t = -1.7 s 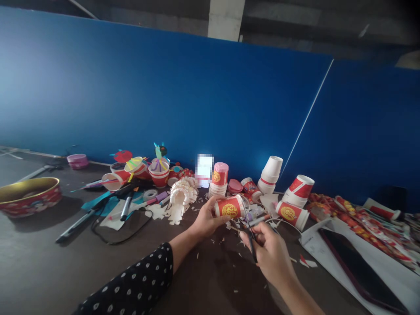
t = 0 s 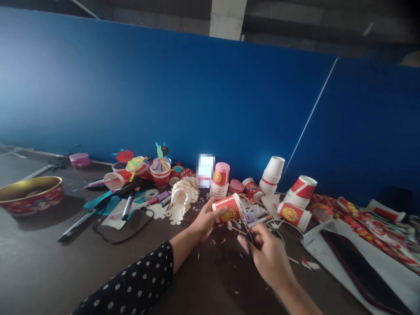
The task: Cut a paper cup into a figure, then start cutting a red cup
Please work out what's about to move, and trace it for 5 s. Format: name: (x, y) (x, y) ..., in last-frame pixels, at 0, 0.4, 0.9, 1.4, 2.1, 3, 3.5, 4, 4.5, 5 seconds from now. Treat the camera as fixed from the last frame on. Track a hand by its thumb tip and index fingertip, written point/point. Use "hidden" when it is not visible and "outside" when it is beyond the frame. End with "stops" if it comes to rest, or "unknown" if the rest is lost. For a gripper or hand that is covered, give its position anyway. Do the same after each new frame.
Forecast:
left hand: (228, 207)/(226, 202) (227, 207)/(226, 202) (225, 207)/(223, 200) (225, 207)/(222, 198) (230, 213)/(226, 202) (229, 214)/(225, 199) (221, 199)/(226, 201) (223, 204)/(221, 199) (225, 206)/(225, 202) (228, 208)/(228, 202)

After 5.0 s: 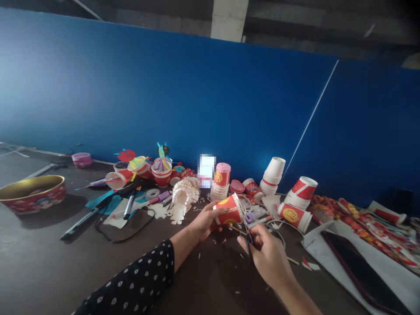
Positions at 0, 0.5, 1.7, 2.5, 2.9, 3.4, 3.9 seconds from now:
left hand: (229, 209)/(229, 202) (228, 210)/(228, 202) (228, 207)/(228, 204) (228, 207)/(229, 204) (228, 207)/(228, 204) (226, 204)/(226, 201) (225, 201)/(225, 202)

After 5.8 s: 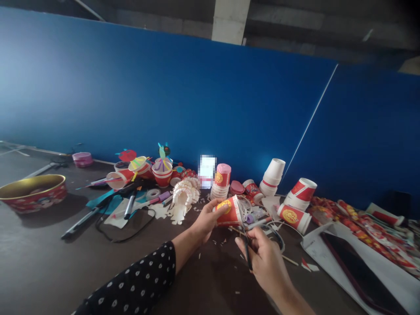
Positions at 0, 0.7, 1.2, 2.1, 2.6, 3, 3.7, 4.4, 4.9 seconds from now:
red paper cup with gold emblem: (228, 212) (230, 216) (231, 216) (231, 218) (225, 211) (222, 208) (232, 229) (243, 222) (235, 215)
black-handled scissors: (245, 237) (247, 238) (248, 238) (248, 238) (265, 227) (268, 225) (259, 228) (267, 223) (254, 227)
left hand: (229, 205)/(228, 202) (233, 212)/(232, 207) (234, 212)/(232, 207) (235, 214)/(233, 208) (223, 202)/(221, 203) (217, 200)/(214, 198) (231, 216)/(230, 206) (237, 216)/(240, 211) (236, 214)/(239, 213)
right hand: (239, 242)/(245, 244) (240, 239)/(245, 239) (240, 238)/(246, 242) (242, 235)/(246, 241) (256, 223)/(261, 224) (259, 221)/(262, 221) (252, 232)/(255, 221) (264, 230)/(266, 218) (256, 234)/(254, 218)

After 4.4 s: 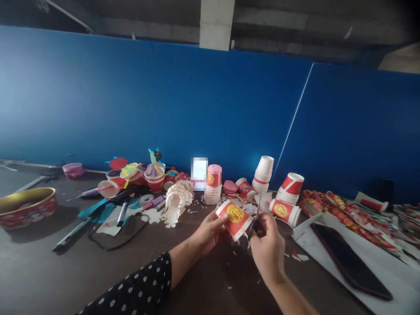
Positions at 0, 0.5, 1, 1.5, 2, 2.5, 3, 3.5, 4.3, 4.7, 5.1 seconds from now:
red paper cup with gold emblem: (234, 220) (225, 214) (219, 212) (216, 212) (216, 211) (213, 210) (209, 206) (205, 204) (213, 208) stops
black-handled scissors: (257, 219) (245, 223) (245, 223) (230, 234) (232, 236) (232, 236) (223, 242) stops
left hand: (228, 214)/(231, 210) (226, 212)/(230, 212) (222, 215)/(213, 198) (217, 214)/(207, 197) (222, 229)/(210, 197) (220, 225)/(205, 197) (214, 222)/(200, 196) (212, 217)/(196, 195) (221, 222)/(204, 195) stops
right hand: (254, 226)/(255, 214) (246, 230)/(245, 215) (238, 227)/(243, 216) (224, 237)/(223, 232) (225, 238)/(226, 231) (225, 237)/(225, 232) (219, 248)/(220, 248) (218, 252)/(220, 251) (217, 252)/(221, 249) (216, 249)/(218, 245) (217, 248)/(220, 248)

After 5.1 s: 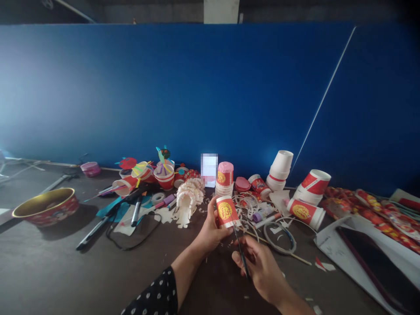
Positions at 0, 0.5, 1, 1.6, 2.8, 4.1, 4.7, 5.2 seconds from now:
black-handled scissors: (240, 249) (240, 247) (240, 247) (240, 245) (245, 244) (245, 242) (245, 241) (239, 251)
left hand: (236, 229)/(219, 196) (236, 229)/(218, 196) (237, 228)/(218, 196) (237, 228)/(218, 196) (243, 239)/(225, 200) (243, 241)/(226, 200) (242, 239)/(226, 199) (234, 224)/(214, 195)
right hand: (231, 255)/(234, 254) (235, 251)/(234, 251) (232, 252)/(232, 252) (232, 251)/(232, 252) (235, 247)/(239, 249) (237, 243)/(238, 250) (237, 242)/(239, 249) (231, 261)/(234, 256)

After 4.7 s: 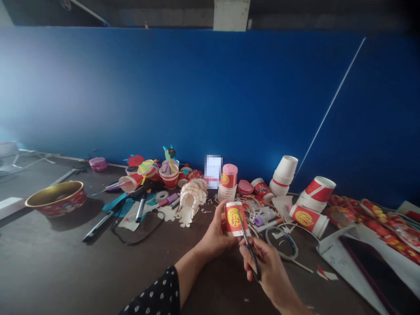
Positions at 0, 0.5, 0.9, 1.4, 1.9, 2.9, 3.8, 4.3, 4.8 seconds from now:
red paper cup with gold emblem: (236, 219) (226, 211) (229, 211) (230, 213) (229, 213) (229, 214) (229, 214) (233, 218) (235, 219)
black-handled scissors: (247, 243) (241, 253) (242, 253) (242, 253) (243, 252) (243, 251) (243, 250) stops
left hand: (244, 241)/(229, 201) (236, 226)/(217, 196) (239, 230)/(220, 197) (239, 233)/(221, 197) (238, 232)/(222, 197) (238, 231)/(222, 197) (238, 232)/(222, 198) (242, 239)/(227, 201) (243, 244)/(229, 203)
right hand: (240, 244)/(241, 251) (232, 263)/(235, 258) (234, 262)/(236, 257) (235, 261)/(235, 253) (235, 256)/(237, 257) (232, 256)/(236, 259) (233, 255)/(235, 255) (235, 252)/(237, 251) (236, 251)/(238, 252)

